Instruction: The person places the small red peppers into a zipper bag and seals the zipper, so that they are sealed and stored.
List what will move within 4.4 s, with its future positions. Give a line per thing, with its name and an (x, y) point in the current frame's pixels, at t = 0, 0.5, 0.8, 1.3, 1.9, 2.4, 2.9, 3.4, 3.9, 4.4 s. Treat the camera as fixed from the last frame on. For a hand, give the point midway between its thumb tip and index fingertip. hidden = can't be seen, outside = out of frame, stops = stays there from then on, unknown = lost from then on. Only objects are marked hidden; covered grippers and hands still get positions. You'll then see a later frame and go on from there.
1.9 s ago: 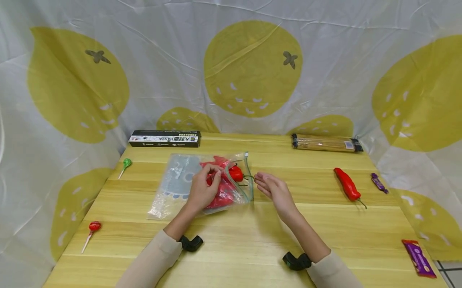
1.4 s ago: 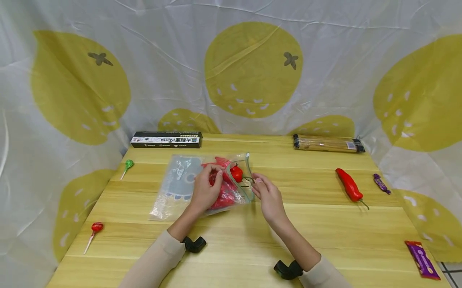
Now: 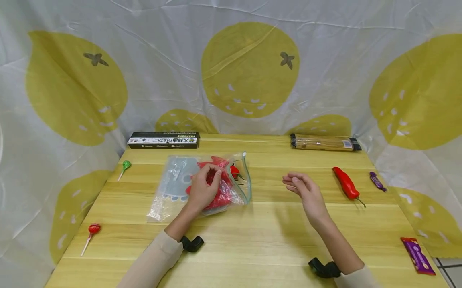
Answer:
small red pepper: (346, 183) (346, 183) (346, 183) (342, 185) (293, 173) (243, 169) (229, 167) (230, 169) (230, 170) (222, 169)
right hand: (287, 176) (351, 191) (358, 198) (356, 201) (316, 185) (266, 175) (245, 169) (256, 172) (253, 182) (244, 175)

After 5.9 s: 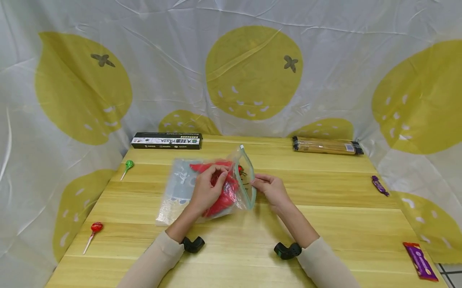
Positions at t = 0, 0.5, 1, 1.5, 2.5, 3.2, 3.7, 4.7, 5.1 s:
clear zipper bag with green seal: (218, 184) (238, 182) (257, 181) (239, 173) (253, 173) (253, 176) (253, 175) (247, 173) (244, 177)
left hand: (223, 173) (220, 159) (221, 146) (211, 143) (208, 153) (221, 156) (219, 156) (191, 143) (211, 145)
right hand: (248, 179) (259, 167) (267, 160) (282, 184) (296, 142) (221, 154) (228, 156) (297, 154) (267, 157)

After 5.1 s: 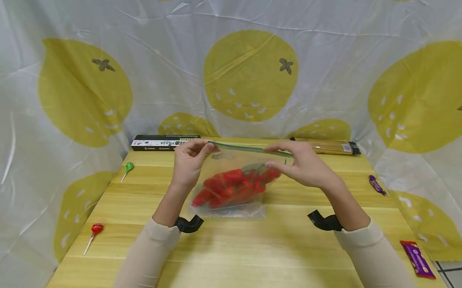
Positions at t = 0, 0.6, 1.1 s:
clear zipper bag with green seal: (240, 176) (246, 174) (260, 162)
left hand: (207, 146) (204, 153) (199, 164)
right hand: (263, 157) (246, 146) (281, 131)

